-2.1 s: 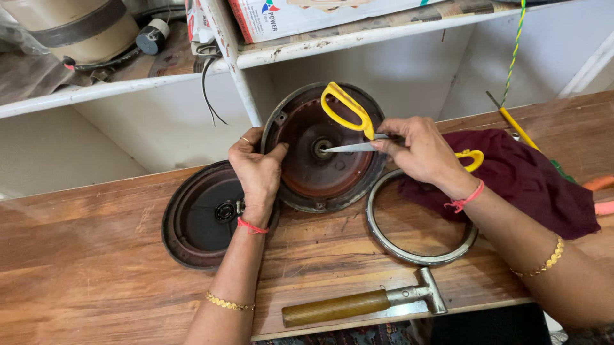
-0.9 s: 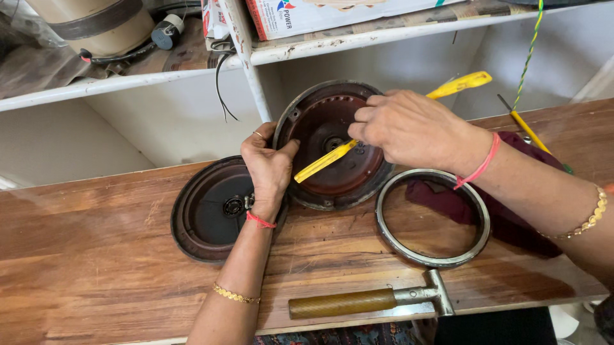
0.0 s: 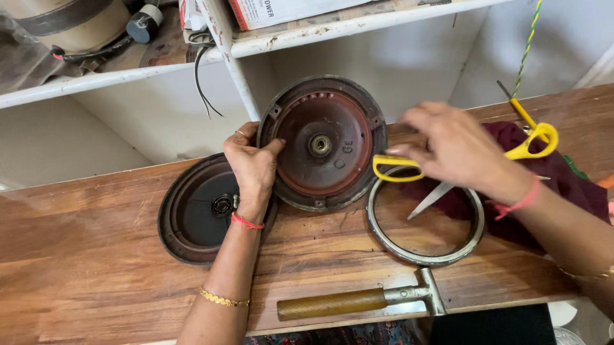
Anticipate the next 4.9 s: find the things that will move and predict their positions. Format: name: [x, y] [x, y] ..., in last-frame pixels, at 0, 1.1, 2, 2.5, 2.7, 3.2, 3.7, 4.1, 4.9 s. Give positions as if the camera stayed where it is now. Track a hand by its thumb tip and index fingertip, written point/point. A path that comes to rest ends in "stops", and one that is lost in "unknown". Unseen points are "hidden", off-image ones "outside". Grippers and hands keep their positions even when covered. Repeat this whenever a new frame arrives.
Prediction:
reddish-brown round motor cover with centre bearing: [321, 144] [319, 147] [318, 149] [319, 159] [321, 158] [327, 149] [325, 161] stops
yellow-handled scissors: [459, 171] [460, 185] [460, 185] [460, 185] [460, 185] [460, 185] [460, 185] [460, 185] [464, 171]
small metal washer: [320, 145] [319, 148] [337, 143] [341, 144] [314, 159] hidden hidden hidden hidden
left hand: [280, 140]/[276, 127] [279, 141]/[275, 128] [278, 144]/[274, 129] [279, 153]/[267, 141] [280, 154]/[262, 139] [281, 153]/[264, 144] [285, 153]/[265, 139] [285, 152]/[262, 138] [288, 153]/[271, 146]
right hand: [397, 158]/[409, 138] [327, 161]/[328, 149] [346, 140]/[345, 141] [348, 139]/[346, 140] [325, 155]/[325, 151] [219, 197]/[219, 198] [340, 145]/[324, 136] [457, 157]/[454, 140] [464, 182]/[468, 163]

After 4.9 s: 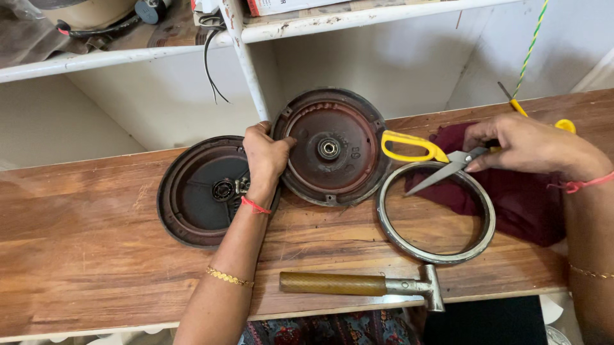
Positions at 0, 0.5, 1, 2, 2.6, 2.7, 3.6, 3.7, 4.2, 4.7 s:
reddish-brown round motor cover with centre bearing: [330, 147] [334, 149] [332, 140] [335, 150] [343, 155] [345, 156] stops
yellow-handled scissors: [467, 159] [219, 156] [190, 195] [193, 201] stops
large metal ring: [436, 212] [436, 212] [436, 212] [441, 203] [577, 99] [598, 94] [602, 123] [586, 120] stops
small dark piece of sandpaper: hidden hidden hidden hidden [435, 169] [435, 169] [435, 169] [435, 169] [437, 174] [320, 252]
left hand: [293, 138]/[275, 131] [292, 138]/[275, 131] [292, 140]/[274, 139] [296, 143]/[279, 141] [304, 150]/[285, 138] [305, 150]/[285, 138] [306, 153]/[293, 142] [306, 151]/[293, 140] [304, 151]/[294, 138] [305, 153]/[295, 135]
right hand: [464, 172]/[469, 154] [235, 178]/[223, 151] [211, 202]/[188, 178] [427, 167]/[430, 152] [528, 123]/[544, 109] [524, 125]/[538, 111] [580, 125]/[592, 110] [556, 127]/[566, 109] [445, 176]/[444, 163] [344, 258]/[338, 237]

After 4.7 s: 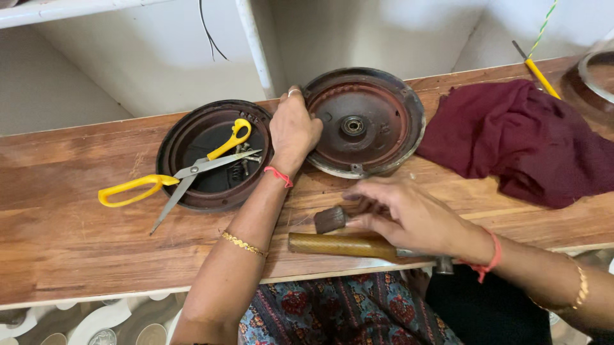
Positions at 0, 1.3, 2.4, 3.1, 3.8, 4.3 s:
maroon cloth: [516, 139] [516, 139] [516, 139] [512, 117] [498, 122] [478, 117]
left hand: [310, 117]/[299, 97] [310, 114]/[299, 91] [326, 118]/[300, 105] stops
right hand: [357, 226]/[350, 204] [352, 253]/[357, 191] [409, 155]/[416, 136] [515, 55]/[532, 55] [404, 119]/[402, 68] [379, 125]/[356, 114]

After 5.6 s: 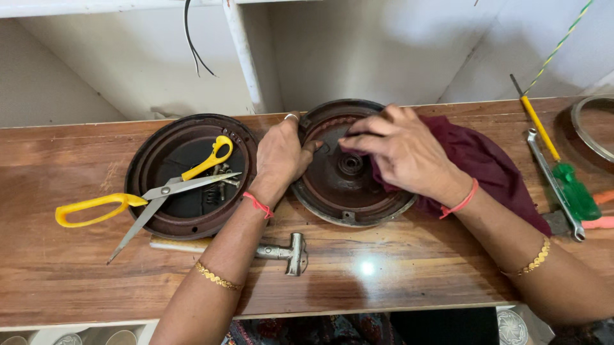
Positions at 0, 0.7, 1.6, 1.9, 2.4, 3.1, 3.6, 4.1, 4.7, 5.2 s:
maroon cloth: [475, 168] [477, 169] [473, 169] [472, 166] [511, 183] [537, 149] stops
right hand: [375, 155]/[345, 145] [387, 167]/[366, 155] [375, 173]/[352, 163] [371, 182]/[348, 172] [519, 121]/[537, 92] [360, 212]/[354, 162] [362, 210]/[347, 175] [361, 206]/[355, 155] [358, 208]/[345, 169] [367, 203]/[351, 180]

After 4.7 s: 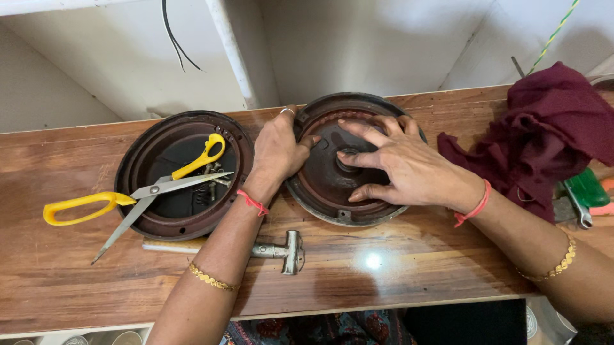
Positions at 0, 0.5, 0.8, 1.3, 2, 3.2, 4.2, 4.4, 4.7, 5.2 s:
right hand: [357, 203]/[343, 163] [366, 197]/[349, 174] [364, 187]/[357, 145] [359, 199]/[345, 156] [367, 204]/[357, 166] [359, 204]/[355, 168] [361, 192]/[359, 168] [358, 197]/[353, 154] [357, 206]/[345, 162] [367, 202]/[358, 160]

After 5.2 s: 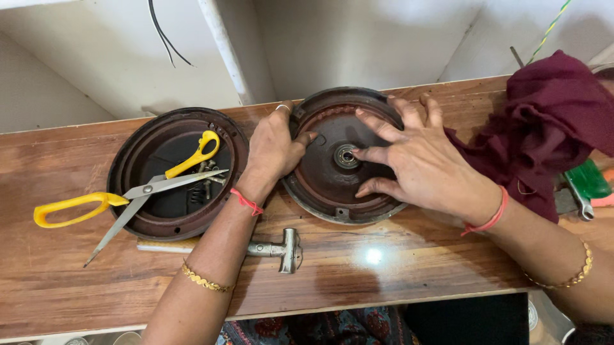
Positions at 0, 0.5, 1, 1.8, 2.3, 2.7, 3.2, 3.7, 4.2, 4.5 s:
right hand: [365, 196]/[356, 155] [359, 200]/[343, 155] [364, 195]/[354, 152] [358, 201]/[344, 155] [364, 199]/[350, 166] [366, 197]/[350, 150] [362, 190]/[354, 133] [357, 207]/[338, 155] [372, 200]/[357, 165] [367, 193]/[351, 150]

